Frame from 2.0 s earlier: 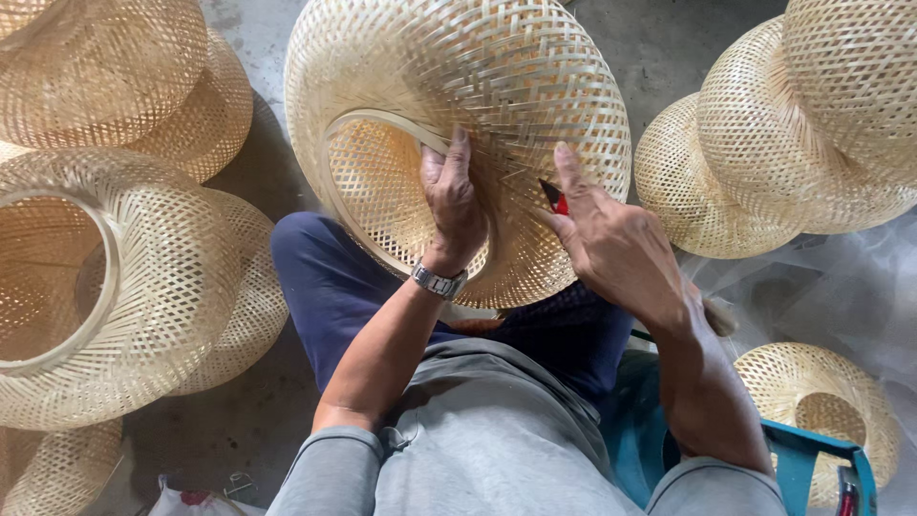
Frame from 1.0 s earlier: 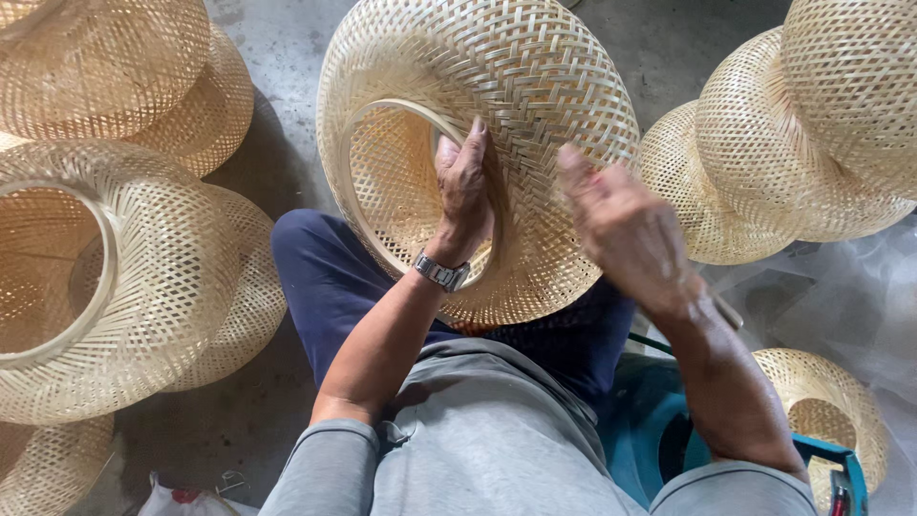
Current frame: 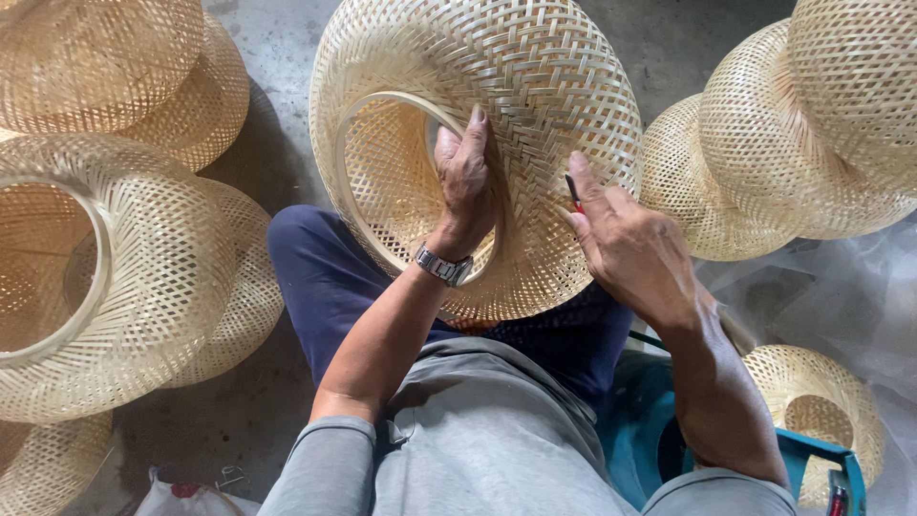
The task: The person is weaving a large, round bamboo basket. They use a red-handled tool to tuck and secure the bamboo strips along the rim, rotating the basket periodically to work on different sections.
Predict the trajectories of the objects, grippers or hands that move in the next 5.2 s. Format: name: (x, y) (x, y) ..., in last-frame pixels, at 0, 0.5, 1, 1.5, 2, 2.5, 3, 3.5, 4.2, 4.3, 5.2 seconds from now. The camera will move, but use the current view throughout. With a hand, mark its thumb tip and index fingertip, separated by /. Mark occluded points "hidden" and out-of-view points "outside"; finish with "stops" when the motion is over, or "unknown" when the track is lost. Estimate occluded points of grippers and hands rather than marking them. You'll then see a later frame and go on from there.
red knife tool with wooden handle: (577, 204) (584, 208) (576, 195) (561, 190) (590, 182) (558, 191) (560, 173) (553, 182) (548, 175) (548, 174) (552, 181)
left hand: (475, 115)/(481, 104) (471, 116)/(474, 103) (478, 120)/(482, 119) (481, 119)/(485, 115) (468, 124)/(485, 115) (464, 125)/(490, 106) (459, 127)/(485, 105) (451, 121)/(487, 106) (454, 126)/(500, 102) (453, 124)/(503, 104) (454, 121)/(485, 97)
right hand: (566, 221)/(577, 155) (571, 234)/(556, 178) (575, 207)/(591, 142) (550, 206)/(556, 149) (571, 180)/(578, 119) (538, 198)/(547, 133) (561, 189)/(530, 142) (550, 196)/(558, 135) (551, 191)/(523, 152) (554, 190)/(524, 154) (545, 200)/(552, 133)

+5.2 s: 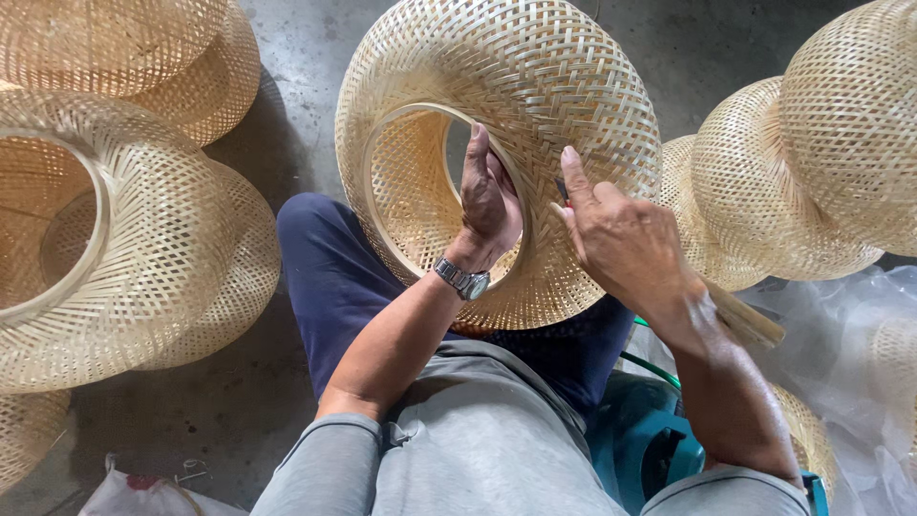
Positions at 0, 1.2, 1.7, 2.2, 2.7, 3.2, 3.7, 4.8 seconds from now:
red knife tool with wooden handle: (567, 198) (655, 171) (585, 193) (657, 180) (670, 169) (671, 187) (650, 143) (599, 231)
left hand: (475, 131)/(506, 111) (488, 125)/(513, 125) (505, 136)/(521, 134) (525, 159)/(523, 152) (519, 157)/(520, 145) (467, 154)/(494, 147) (405, 149)/(440, 124) (440, 117)/(462, 127)
right hand: (559, 215)/(571, 152) (638, 177)/(671, 118) (568, 204)/(603, 138) (642, 182)/(671, 140) (658, 164)/(670, 136) (668, 125)/(640, 128) (615, 152)/(606, 127) (587, 240)/(602, 184)

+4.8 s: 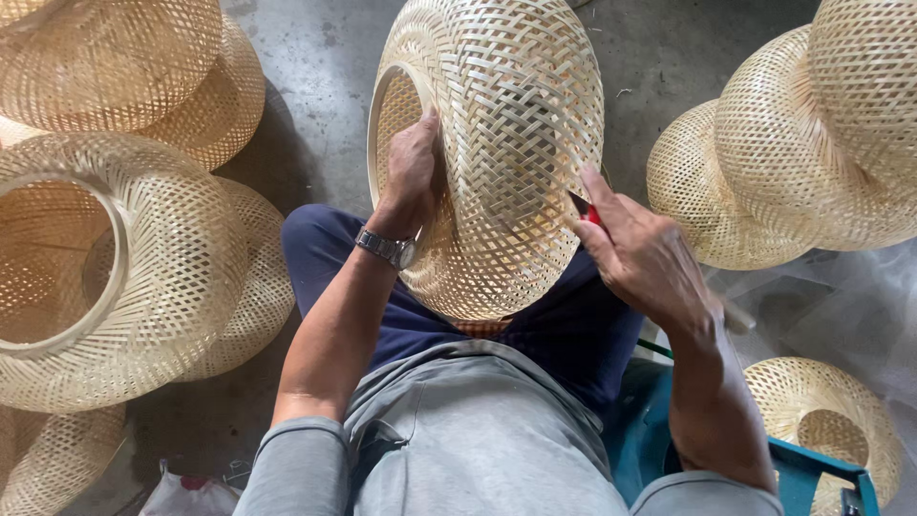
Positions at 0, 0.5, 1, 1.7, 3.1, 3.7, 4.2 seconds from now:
round woven bamboo basket: (487, 152) (492, 155) (491, 158) (499, 160) (505, 164) (485, 134) (481, 142)
red knife tool with wooden handle: (592, 215) (566, 200) (574, 204) (622, 236) (622, 272) (617, 288) (606, 298)
left hand: (429, 111)/(454, 119) (432, 117)/(461, 126) (433, 121)/(461, 133) (434, 114)/(454, 127) (452, 95)/(455, 108) (444, 87)/(461, 108) (419, 101)/(453, 107)
right hand: (579, 226)/(592, 165) (551, 216)/(558, 141) (557, 224)/(538, 181) (627, 178)/(608, 218) (630, 223)/(606, 247) (623, 249)/(605, 248) (617, 255)/(592, 258)

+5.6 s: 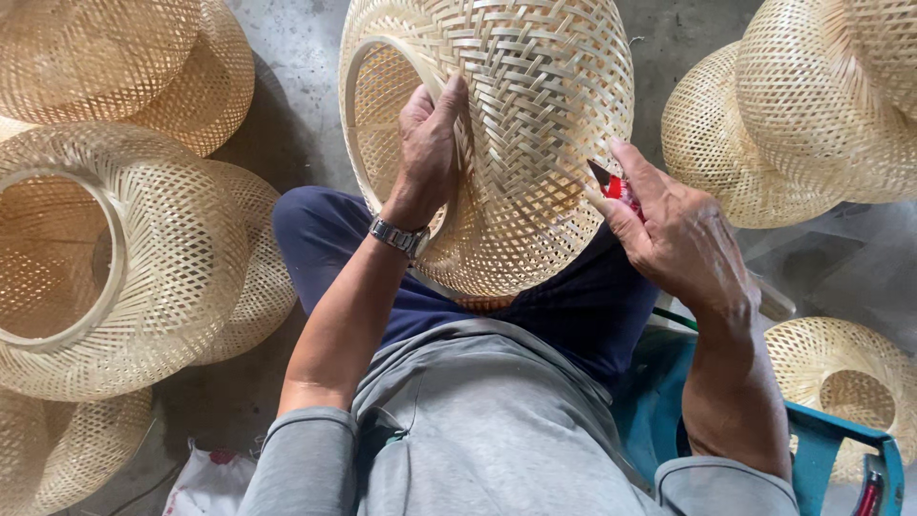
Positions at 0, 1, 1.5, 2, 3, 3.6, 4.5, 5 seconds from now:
round woven bamboo basket: (487, 129) (517, 115) (500, 97) (519, 101) (526, 102) (508, 107) (517, 117) (523, 116)
red knife tool with wooden handle: (618, 191) (759, 223) (780, 232) (796, 237) (803, 263) (807, 265) (812, 257) (809, 242)
left hand: (451, 82)/(468, 78) (461, 203)/(479, 121) (466, 230)/(478, 190) unknown
right hand: (596, 203)/(619, 142) (728, 239)/(720, 136) (751, 269)/(724, 152) (768, 276)/(734, 153) (770, 296)/(768, 178) (777, 306)/(769, 181) (790, 295)/(762, 173) (785, 274)/(764, 162)

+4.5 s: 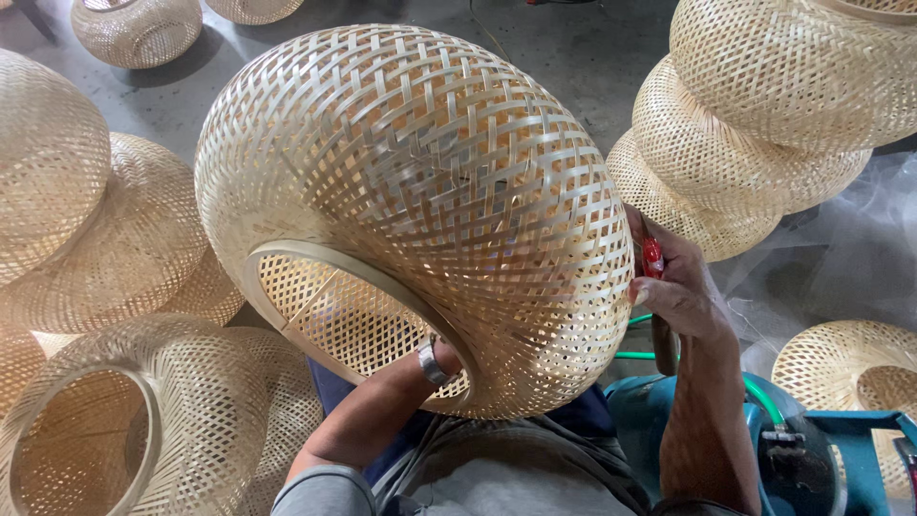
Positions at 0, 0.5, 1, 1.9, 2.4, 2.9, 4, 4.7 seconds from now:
round woven bamboo basket: (415, 221) (422, 218) (420, 209) (427, 206) (404, 202) (413, 207) (397, 213) (390, 210)
red knife tool with wooden handle: (653, 259) (652, 249) (642, 235) (635, 220) (637, 261) (492, 221) (528, 140) (475, 213)
left hand: (528, 318)/(546, 302) (466, 338)/(475, 324) (177, 353)/(150, 342) (330, 166)/(357, 164) (360, 156)/(367, 147) (392, 166)/(403, 158) (408, 176)/(414, 156) (415, 176)/(414, 148)
right hand: (638, 294)/(603, 208) (634, 279)/(605, 199) (631, 260)/(601, 203) (624, 226)/(615, 199) (630, 204)/(617, 189) (487, 239)/(480, 174) (516, 152)/(497, 107) (481, 234)/(462, 180)

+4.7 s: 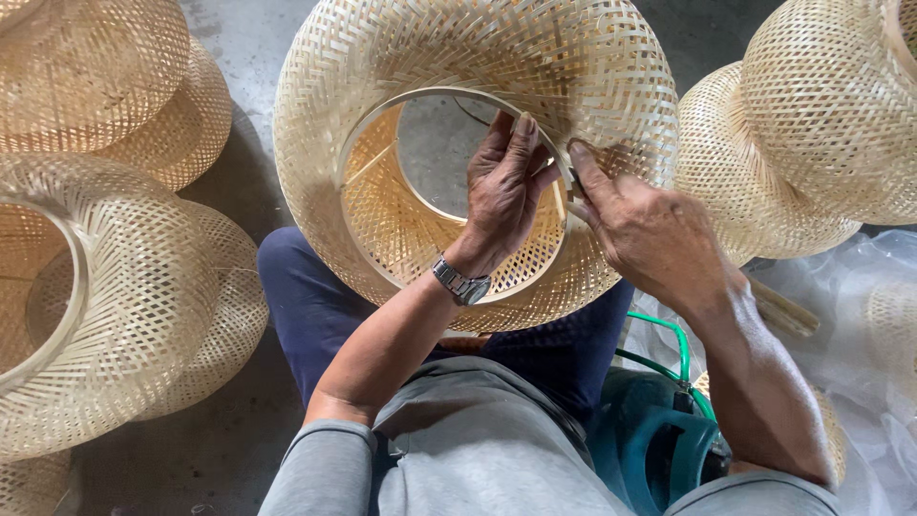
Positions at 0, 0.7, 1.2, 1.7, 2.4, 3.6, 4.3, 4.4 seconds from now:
round woven bamboo basket: (476, 151) (480, 156) (482, 157) (488, 163) (486, 160) (493, 167) (489, 157) (486, 156)
red knife tool with wooden handle: (579, 188) (606, 166) (577, 181) (696, 123) (593, 178) (646, 154) (607, 183) (605, 180)
left hand: (523, 124)/(528, 92) (520, 134)/(528, 101) (527, 134)/(537, 103) (524, 134)/(539, 113) (533, 134)/(541, 107) (528, 133)/(543, 126) (549, 142)/(554, 119) (548, 143)/(553, 119)
right hand: (577, 211)/(579, 148) (604, 186)/(601, 129) (578, 202)/(576, 140) (688, 112)/(705, 59) (584, 194)/(591, 126) (623, 171)/(650, 103) (590, 191)/(608, 134) (588, 190)/(603, 133)

